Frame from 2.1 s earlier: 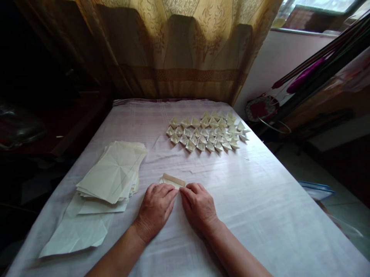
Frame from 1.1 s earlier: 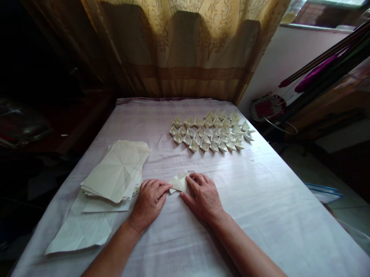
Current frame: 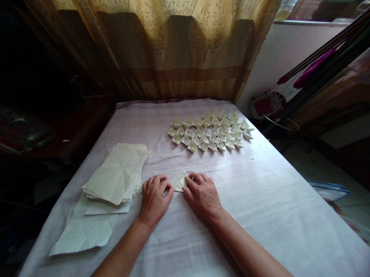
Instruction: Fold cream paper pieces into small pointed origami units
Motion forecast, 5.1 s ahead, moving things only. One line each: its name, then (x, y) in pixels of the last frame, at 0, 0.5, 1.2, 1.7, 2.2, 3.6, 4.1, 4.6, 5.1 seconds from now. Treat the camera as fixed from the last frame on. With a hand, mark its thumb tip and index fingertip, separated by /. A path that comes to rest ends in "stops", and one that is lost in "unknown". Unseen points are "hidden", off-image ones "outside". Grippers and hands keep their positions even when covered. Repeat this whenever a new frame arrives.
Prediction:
left hand: (170, 187)/(170, 189) (168, 186)/(168, 183) (172, 188)/(177, 188) (173, 190)/(179, 190) (167, 199)/(176, 192) (177, 185)/(177, 185) (170, 180)/(174, 182) (173, 199)/(184, 190) (175, 200)/(184, 190)
right hand: (185, 187)/(184, 180) (185, 185)/(184, 180) (189, 182)/(185, 178) (191, 181)/(189, 173) (189, 184)/(186, 176) (188, 180)/(189, 181) (187, 181)/(186, 185) (189, 184)/(187, 183) (186, 187)/(187, 189)

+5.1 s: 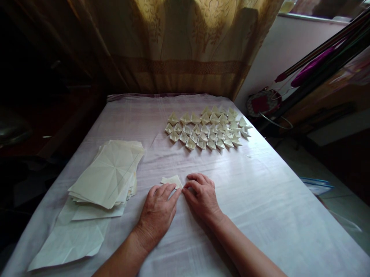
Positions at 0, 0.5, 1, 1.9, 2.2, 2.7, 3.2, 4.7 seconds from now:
small folded cream paper piece: (173, 183) (172, 182) (173, 182) (173, 184) (173, 184) (174, 183) (173, 180) (166, 157)
left hand: (173, 200)/(182, 190) (175, 200)/(182, 189) (161, 182)/(162, 176) (163, 183)/(164, 185) (163, 184)/(164, 184) (162, 189)/(165, 188) (164, 185)/(165, 183) (158, 161)/(159, 159)
right hand: (184, 186)/(185, 189) (186, 191)/(181, 189) (184, 195)/(181, 189) (186, 190)/(182, 188) (185, 191)/(182, 189) (183, 189)/(180, 190) (186, 179)/(185, 185) (176, 155)/(174, 157)

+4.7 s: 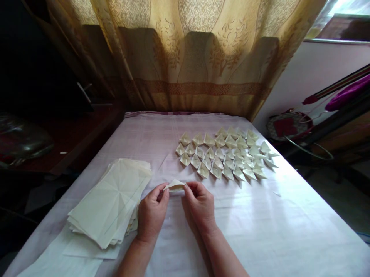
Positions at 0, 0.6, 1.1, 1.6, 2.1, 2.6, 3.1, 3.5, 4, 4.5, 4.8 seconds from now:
small folded cream paper piece: (175, 185) (174, 186) (173, 183) (174, 183) (174, 187) (170, 192) (168, 196) (168, 196) (169, 194) (172, 191) (170, 191)
left hand: (166, 190)/(167, 186) (166, 190)/(168, 186) (166, 190)/(167, 184) (165, 191)/(167, 185) (164, 194)/(168, 185) (167, 195)/(171, 185) (167, 195)/(170, 185) (166, 196)/(172, 185) (169, 195)/(168, 178) (168, 196)/(172, 188) (161, 190)/(165, 186)
right hand: (186, 185)/(184, 187) (182, 190)/(178, 189) (183, 190)/(179, 189) (186, 190)/(181, 187) (182, 192)/(178, 186) (180, 196)/(173, 196) (177, 200)/(169, 200) (177, 201)/(169, 201) (178, 197)/(172, 196) (182, 193)/(176, 191) (178, 196)/(180, 186)

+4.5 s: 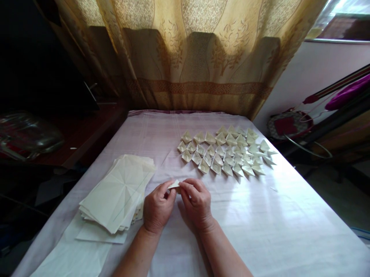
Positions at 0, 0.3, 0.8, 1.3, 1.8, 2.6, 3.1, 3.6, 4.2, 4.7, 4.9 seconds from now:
small folded cream paper piece: (175, 185) (173, 185) (177, 183) (173, 179) (174, 179) (178, 187) (178, 188) (178, 189) (181, 189) (179, 186) (178, 185)
left hand: (170, 189)/(174, 182) (164, 183)/(167, 180) (170, 184)/(172, 180) (168, 183)/(173, 186) (175, 186)/(176, 183) (175, 192)/(178, 185) (176, 191)/(179, 186) (177, 191)/(178, 189) (180, 192)/(179, 189) (179, 189)/(176, 188) (177, 187)/(173, 186)

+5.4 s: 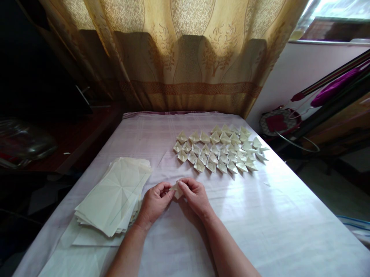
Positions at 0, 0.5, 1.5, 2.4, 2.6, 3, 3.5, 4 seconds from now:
small folded cream paper piece: (177, 190) (176, 185) (174, 185) (171, 182) (171, 182) (171, 182) (172, 185) (175, 188)
left hand: (176, 191)/(174, 191) (173, 187)/(172, 187) (173, 186)/(171, 187) (170, 184)/(169, 187) (171, 185)/(168, 187) (170, 185)/(168, 186) (172, 187)/(170, 188) (174, 191)/(173, 191)
right hand: (179, 183)/(177, 187) (182, 179)/(178, 184) (182, 180)/(181, 188) (174, 187)/(179, 196) (174, 187)/(179, 197) (174, 187)/(178, 197) (178, 183)/(181, 193) (179, 183)/(181, 192)

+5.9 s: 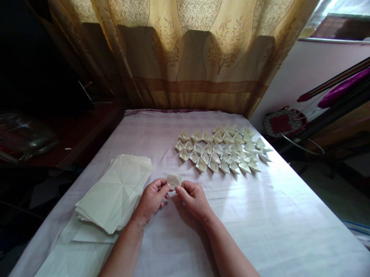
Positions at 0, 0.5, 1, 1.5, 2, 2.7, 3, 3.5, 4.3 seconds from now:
small folded cream paper piece: (174, 182) (174, 183) (174, 188) (181, 189) (181, 191) (180, 188) (184, 187) (182, 189) (183, 193)
left hand: (173, 185)/(172, 186) (174, 187)/(171, 183) (170, 184)/(169, 188) (176, 191)/(181, 189) (177, 199)/(181, 187) (178, 206)/(181, 192) (180, 206)/(183, 192) (177, 205)/(181, 190) (179, 208)/(186, 197)
right hand: (177, 187)/(185, 198) (179, 185)/(184, 196) (180, 187)/(179, 189) (188, 184)/(185, 185) (186, 184)/(181, 182) (185, 189)/(179, 181) (193, 185)/(185, 176) (192, 193)/(186, 187) (194, 199)/(186, 191)

